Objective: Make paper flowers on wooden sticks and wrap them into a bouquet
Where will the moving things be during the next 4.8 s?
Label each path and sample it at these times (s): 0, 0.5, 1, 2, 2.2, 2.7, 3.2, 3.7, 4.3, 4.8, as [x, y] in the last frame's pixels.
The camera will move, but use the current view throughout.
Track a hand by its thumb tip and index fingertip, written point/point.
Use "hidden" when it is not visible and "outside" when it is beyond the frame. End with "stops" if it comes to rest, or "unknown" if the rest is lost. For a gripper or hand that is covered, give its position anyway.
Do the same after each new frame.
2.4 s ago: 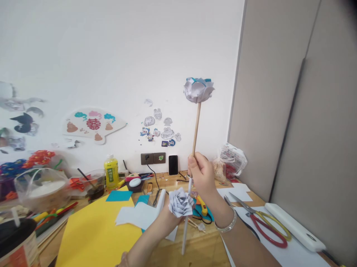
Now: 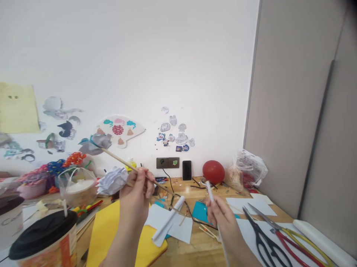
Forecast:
blue and white paper flower on stick: [96, 144] [77, 161] [51, 190] [53, 201] [54, 204] [111, 194] [143, 182] [141, 184] [137, 163] [196, 132]
white paper flower on stick: [113, 182] [109, 203] [102, 246] [121, 257] [124, 245] [158, 221] [153, 206] [149, 211] [134, 186] [156, 180]
thin white paper tube: [216, 217] [224, 199] [223, 208] [222, 205] [223, 202] [222, 200] [219, 199] [214, 200] [197, 208] [209, 216]
left hand: [144, 169]/[146, 172] [146, 180]/[153, 183] [150, 204]/[161, 206] [167, 218]/[171, 216] [170, 207]/[172, 205] [175, 189]/[189, 182] [170, 183]/[185, 184] [171, 183]/[184, 184] [160, 172]/[167, 176] [156, 186]/[157, 187]
right hand: [214, 201]/[210, 209] [232, 182]/[242, 192] [223, 196]/[232, 197] [224, 192]/[235, 199] [243, 190]/[252, 200] [254, 193]/[255, 202] [247, 197]/[249, 206] [247, 200]/[249, 201] [222, 222]/[226, 245] [214, 224]/[209, 230]

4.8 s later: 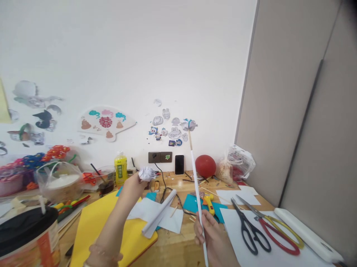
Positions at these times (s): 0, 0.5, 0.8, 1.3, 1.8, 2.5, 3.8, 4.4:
blue and white paper flower on stick: [189, 125] [176, 127] [178, 124] [198, 133] [201, 140] [204, 136] [213, 137] [206, 136]
white paper flower on stick: [147, 174] [141, 194] [152, 205] stops
thin white paper tube: [199, 208] [189, 207] [182, 205] [185, 210] [190, 207] [194, 207] [180, 202] [192, 196]
left hand: [147, 180]/[148, 181] [148, 188]/[145, 188] [179, 175]/[187, 177] [189, 184]/[193, 195] [194, 190]/[195, 199] [196, 195]/[198, 209] [184, 191]/[191, 197] [198, 192]/[201, 205]
right hand: [203, 215]/[199, 220] [191, 220]/[192, 222] [183, 223]/[182, 227] [197, 152]/[188, 152] [196, 157]/[191, 169] [198, 153]/[195, 166] [195, 164]/[187, 179] [204, 153]/[198, 168]

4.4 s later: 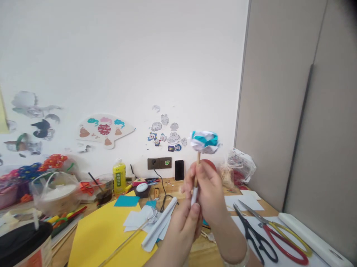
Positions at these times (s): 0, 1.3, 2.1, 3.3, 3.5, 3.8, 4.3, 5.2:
blue and white paper flower on stick: [205, 142] [261, 142] [236, 107] [214, 125] [181, 126] [137, 135] [235, 168] [235, 173]
thin white paper tube: [192, 205] [193, 199] [199, 180] [198, 186] [183, 193] [159, 201] [172, 206] [174, 213]
left hand: [199, 201]/[202, 215] [193, 199]/[198, 207] [191, 195]/[189, 207] [195, 205]/[194, 215] [179, 185]/[181, 183] [159, 175]/[163, 180] [190, 198]/[190, 205] [193, 201]/[193, 212]
right hand: [203, 160]/[197, 176] [244, 148]/[231, 165] [199, 171]/[195, 176] [193, 194]/[192, 192] [181, 205]/[178, 204] [166, 224]/[165, 222] [218, 170]/[205, 186] [217, 177]/[208, 195]

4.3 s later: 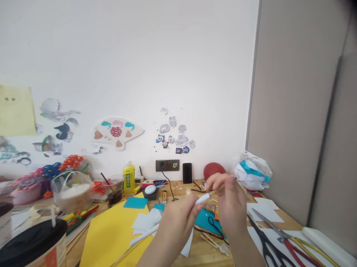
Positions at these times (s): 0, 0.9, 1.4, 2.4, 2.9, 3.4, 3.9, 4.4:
blue and white paper flower on stick: [252, 174] [252, 180] [287, 166] [178, 171] [168, 200] [152, 199] [114, 198] [69, 205]
thin white paper tube: [181, 211] [185, 219] [202, 195] [233, 191] [203, 186] [205, 197] [209, 196] [193, 191]
left hand: [200, 204]/[200, 212] [204, 207]/[204, 220] [190, 198]/[185, 210] [179, 190]/[178, 185] unknown
right hand: [232, 175]/[217, 192] [231, 183]/[221, 202] [267, 169]/[252, 176] [210, 184]/[210, 187] [194, 187]/[189, 186] [190, 195]/[185, 183] [194, 198]/[189, 204] [196, 192]/[195, 196]

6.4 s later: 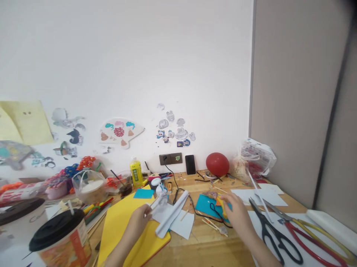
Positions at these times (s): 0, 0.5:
blue and white paper flower on stick: [159, 185] [146, 187]
white paper flower on stick: [162, 199] [176, 172]
left hand: [152, 214]/[149, 215] [179, 194]/[174, 194]
right hand: [224, 201]/[219, 201] [174, 241]/[172, 235]

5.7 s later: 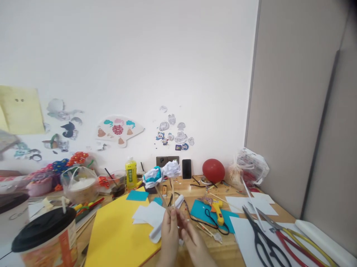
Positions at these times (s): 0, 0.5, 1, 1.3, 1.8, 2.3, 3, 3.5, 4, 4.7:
blue and white paper flower on stick: [152, 177] [156, 173] [161, 170] [168, 167] [170, 169] [202, 176] [214, 184] [216, 185] [212, 184] [199, 182]
white paper flower on stick: [171, 169] [172, 169] [177, 170] [183, 167] [179, 167] [213, 180] [230, 193] [230, 196] [227, 194] [214, 184]
loosely rolled white paper sheet: [165, 220] [165, 220] [165, 220] [165, 220] [165, 220] [165, 220] [165, 220] [165, 220] [169, 215] [127, 215]
left hand: [176, 209]/[181, 217] [175, 208]/[182, 219] [177, 210]/[183, 214] [181, 211]/[190, 220] unknown
right hand: [183, 227]/[177, 220] [182, 236]/[181, 246] [179, 238]/[181, 249] [182, 234]/[184, 247] [182, 237]/[176, 238] [200, 218]/[194, 217] [201, 216]/[199, 219] [201, 215]/[198, 218] [202, 214]/[199, 221] [204, 213]/[203, 216]

